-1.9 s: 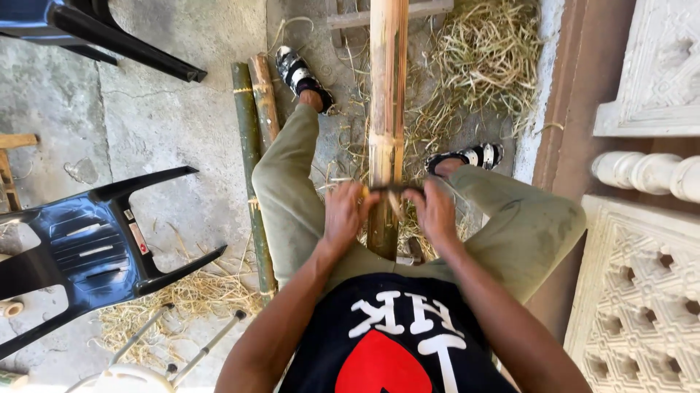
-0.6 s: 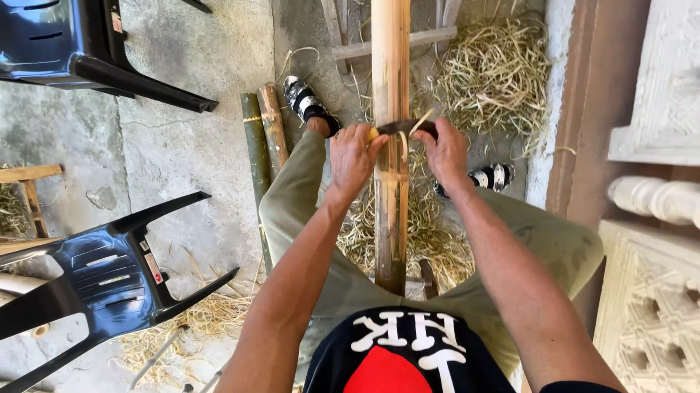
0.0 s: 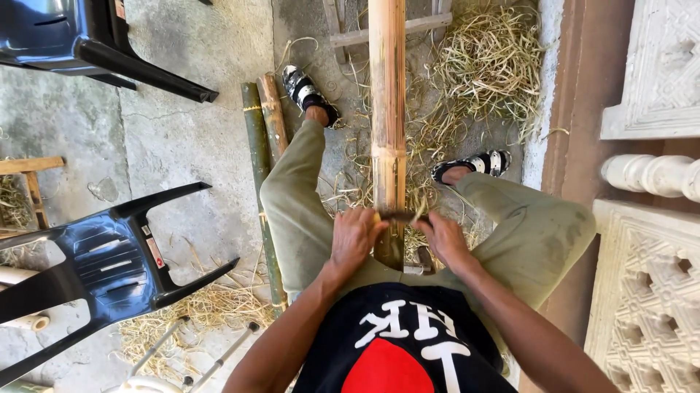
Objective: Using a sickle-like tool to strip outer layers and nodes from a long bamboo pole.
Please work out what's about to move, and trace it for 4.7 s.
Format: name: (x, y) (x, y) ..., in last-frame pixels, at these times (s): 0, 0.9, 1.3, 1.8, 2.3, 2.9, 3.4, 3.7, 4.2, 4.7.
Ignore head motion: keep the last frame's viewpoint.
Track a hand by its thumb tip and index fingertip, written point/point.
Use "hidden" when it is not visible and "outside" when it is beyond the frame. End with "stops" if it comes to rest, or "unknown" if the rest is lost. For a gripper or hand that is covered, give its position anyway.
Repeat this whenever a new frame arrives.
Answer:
curved sickle knife with yellow handle: (395, 216) (386, 19) (393, 96) (395, 145) (388, 204) outside (394, 89) (394, 124) (393, 158) (388, 149)
left hand: (386, 223)/(372, 214) (375, 22)/(356, 26) (383, 101)/(366, 100) (385, 155)/(368, 153) (380, 213)/(367, 206) outside (384, 93)/(365, 95) (385, 131)/(367, 132) (385, 170)/(368, 170) (377, 162)/(363, 164)
right hand: (421, 217)/(430, 222) (400, 23)/(411, 18) (407, 102)/(416, 99) (409, 150)/(415, 149) (409, 215)/(410, 215) outside (402, 95)/(412, 93) (403, 130)/(412, 130) (403, 162)/(411, 162) (398, 150)/(410, 153)

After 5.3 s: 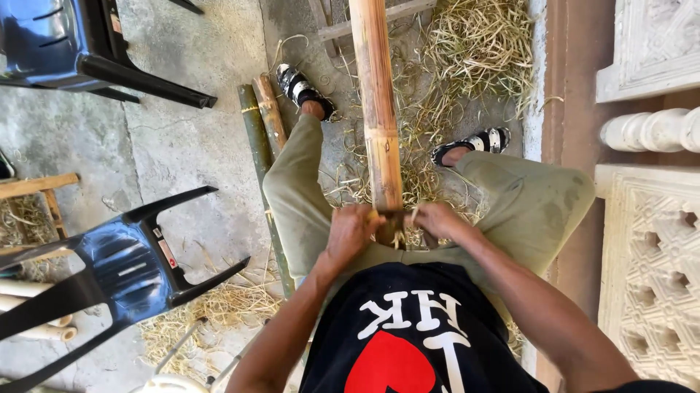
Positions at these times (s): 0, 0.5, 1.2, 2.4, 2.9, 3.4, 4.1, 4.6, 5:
curved sickle knife with yellow handle: (394, 219) (396, 165) (393, 147) (391, 223) (380, 174) (379, 175) (381, 215) (375, 200) (374, 172)
left hand: (384, 226)/(375, 218) (385, 178)/(374, 174) (380, 158)/(369, 154) (376, 231)/(369, 222) (366, 186)/(358, 180) (367, 184)/(358, 180) (364, 224)/(356, 217) (360, 210)/(353, 202) (361, 182)/(355, 175)
right hand: (410, 219)/(422, 222) (406, 169)/(414, 169) (406, 146)/(416, 149) (407, 233)/(418, 232) (393, 180)/(415, 181) (398, 181)/(410, 184) (396, 227)/(406, 229) (392, 207)/(406, 201) (390, 177)/(408, 180)

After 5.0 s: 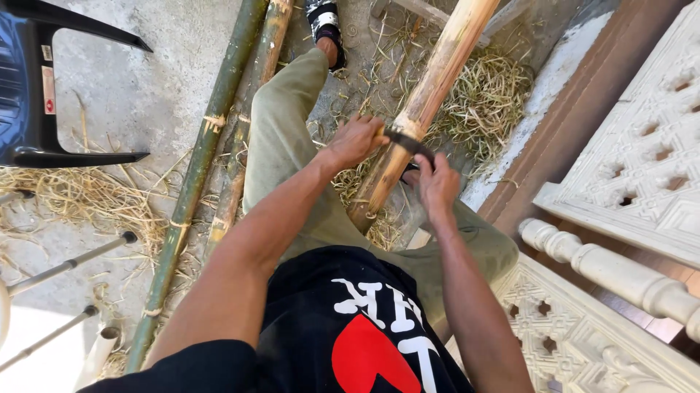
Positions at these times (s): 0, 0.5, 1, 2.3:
curved sickle knife with yellow handle: (405, 142) (381, 175) (407, 130) (383, 164)
left hand: (390, 143)/(382, 133) (367, 174)/(358, 165) (393, 132)/(386, 122) (369, 161)/(359, 159)
right hand: (418, 155)/(425, 167) (391, 193)/(402, 202) (418, 145)/(431, 156) (394, 176)/(406, 184)

